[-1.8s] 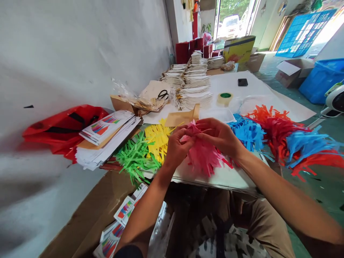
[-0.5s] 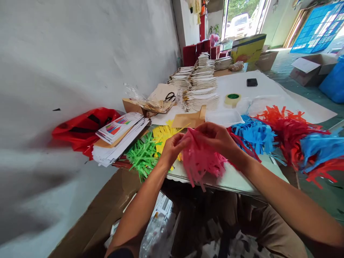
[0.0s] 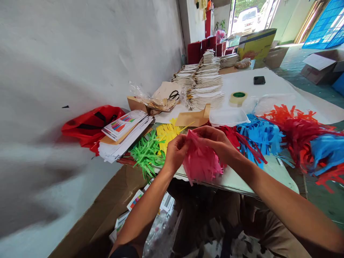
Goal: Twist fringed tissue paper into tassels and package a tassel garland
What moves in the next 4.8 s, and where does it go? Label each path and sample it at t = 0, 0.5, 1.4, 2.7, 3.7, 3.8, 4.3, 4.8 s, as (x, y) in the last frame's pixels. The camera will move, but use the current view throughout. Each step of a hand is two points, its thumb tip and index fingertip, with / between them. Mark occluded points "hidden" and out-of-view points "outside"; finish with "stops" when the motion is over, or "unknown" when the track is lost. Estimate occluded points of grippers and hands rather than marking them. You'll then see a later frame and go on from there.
stack of pink fringed tissue paper: (202, 158) (207, 153) (214, 153) (211, 159) (190, 124) (188, 117) (191, 132) (190, 135)
left hand: (195, 140)/(192, 142) (198, 137)/(202, 139) (215, 135)/(215, 134) (209, 147)/(206, 135) (179, 110)/(181, 109) (177, 106)/(180, 104) (190, 144)/(192, 141) (186, 151)/(188, 146)
right hand: (197, 139)/(193, 133) (213, 131)/(212, 124) (216, 134)/(215, 125) (208, 130)/(210, 132) (202, 108)/(202, 112) (202, 102)/(200, 105) (207, 135)/(206, 135) (201, 146)/(198, 143)

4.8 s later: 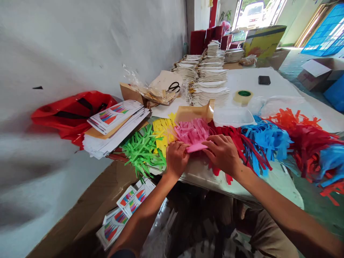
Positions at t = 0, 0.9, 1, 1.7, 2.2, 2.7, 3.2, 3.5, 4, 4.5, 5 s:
stack of pink fringed tissue paper: (192, 134) (195, 136) (195, 136) (196, 135) (197, 134) (196, 135) (195, 135) (190, 135) (193, 142) (195, 135) (193, 135)
pink fringed tissue sheet: hidden hidden hidden hidden hidden hidden hidden (198, 137) (197, 107) (279, 104) (317, 183)
left hand: (187, 151)/(190, 146) (187, 144)/(187, 143) (189, 142)/(185, 140) (186, 131)/(186, 135) (194, 129)/(190, 134) (186, 152)/(185, 137) (185, 153)/(184, 148) (191, 146)/(187, 138) (197, 145)/(182, 121) (191, 145)/(196, 133) (315, 183)/(319, 161)
right hand: (204, 148)/(202, 144) (201, 152)/(200, 157) (200, 152)/(200, 157) (200, 152)/(201, 156) (199, 150)/(197, 145) (196, 152)/(197, 151) (197, 151)/(197, 154) (198, 132)/(197, 134) (208, 76)/(211, 79) (334, 94)/(335, 88) outside/(341, 173)

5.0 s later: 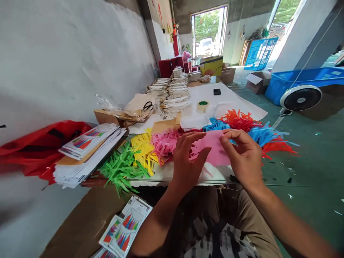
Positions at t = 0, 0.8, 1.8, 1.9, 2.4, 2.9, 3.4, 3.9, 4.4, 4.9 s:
pink fringed tissue sheet: (213, 148) (236, 178) (230, 196) (229, 197) (235, 200) (234, 210) (235, 205) (230, 185) (221, 172) (227, 172)
left hand: (209, 147)/(207, 135) (237, 166)/(236, 164) (224, 183)/(222, 183) (225, 183)/(222, 184) (229, 200)/(232, 202) (226, 204)/(226, 202) (222, 187)/(226, 184) (217, 179)/(223, 172) (214, 153)/(218, 148) (221, 185)/(228, 173)
right hand: (221, 137)/(221, 139) (247, 170)/(249, 175) (237, 189)/(241, 197) (237, 190)/(241, 198) (245, 200)/(235, 188) unknown

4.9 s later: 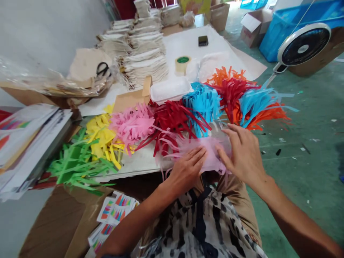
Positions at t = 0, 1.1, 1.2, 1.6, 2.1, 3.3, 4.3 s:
pink fringed tissue sheet: (210, 154) (199, 150) (199, 150) (205, 150) (208, 150) (205, 155) (200, 156)
left hand: (203, 169)/(211, 155) (188, 150)/(186, 153) (188, 150)/(185, 153) (194, 154)/(204, 146) (200, 166)/(207, 160) (196, 164)/(198, 162) (192, 154)/(186, 158)
right hand: (217, 149)/(218, 134) (212, 146)/(216, 148) (212, 146)/(216, 148) (212, 146)/(216, 147) (232, 144)/(230, 135) (220, 160)/(218, 159) (216, 160)/(205, 156)

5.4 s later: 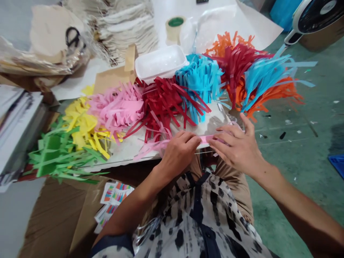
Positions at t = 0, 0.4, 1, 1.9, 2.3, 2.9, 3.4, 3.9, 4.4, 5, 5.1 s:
pink fringed tissue sheet: (204, 140) (201, 138) (199, 139) (199, 139) (198, 140) (201, 141) (193, 142) (201, 140) (197, 139) (200, 139) (200, 140)
left hand: (199, 142)/(200, 144) (193, 140)/(189, 142) (186, 138)/(183, 143) (188, 143)/(184, 143) (184, 140)/(182, 142) (195, 144)/(201, 141) (175, 145)/(182, 145) (197, 140)/(196, 142) (186, 137)/(182, 139) (183, 144)/(196, 141) (186, 150)/(196, 144)
right hand: (214, 144)/(209, 144) (212, 136)/(216, 140) (210, 133)/(218, 138) (214, 141)/(215, 140) (214, 136)/(218, 138) (212, 143)/(201, 143) (219, 149)/(206, 145) (208, 143)/(207, 143) (211, 137)/(215, 139) (217, 141)/(208, 138) (218, 144)/(208, 140)

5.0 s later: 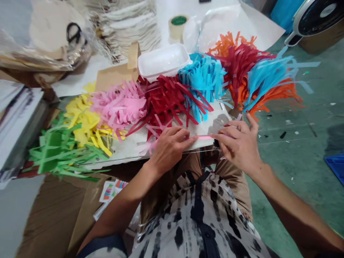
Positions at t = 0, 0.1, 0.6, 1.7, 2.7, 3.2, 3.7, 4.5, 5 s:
pink fringed tissue sheet: (203, 138) (203, 138) (198, 151) (200, 156) (156, 135) (154, 139) (167, 137) (184, 142) (219, 137)
left hand: (186, 142)/(198, 140) (188, 148)/(198, 142) (195, 156)/(199, 153) (207, 128)/(203, 130) (160, 106)/(160, 104) (158, 106)/(161, 108) (184, 126)/(188, 128) (202, 137)/(193, 128) (222, 138)/(222, 144)
right hand: (219, 139)/(211, 137) (220, 143)/(210, 139) (204, 153)/(200, 151) (203, 118)/(207, 125) (169, 72)/(169, 70) (155, 93)/(167, 95) (185, 125)/(194, 127) (206, 133)/(209, 133) (223, 134)/(225, 138)

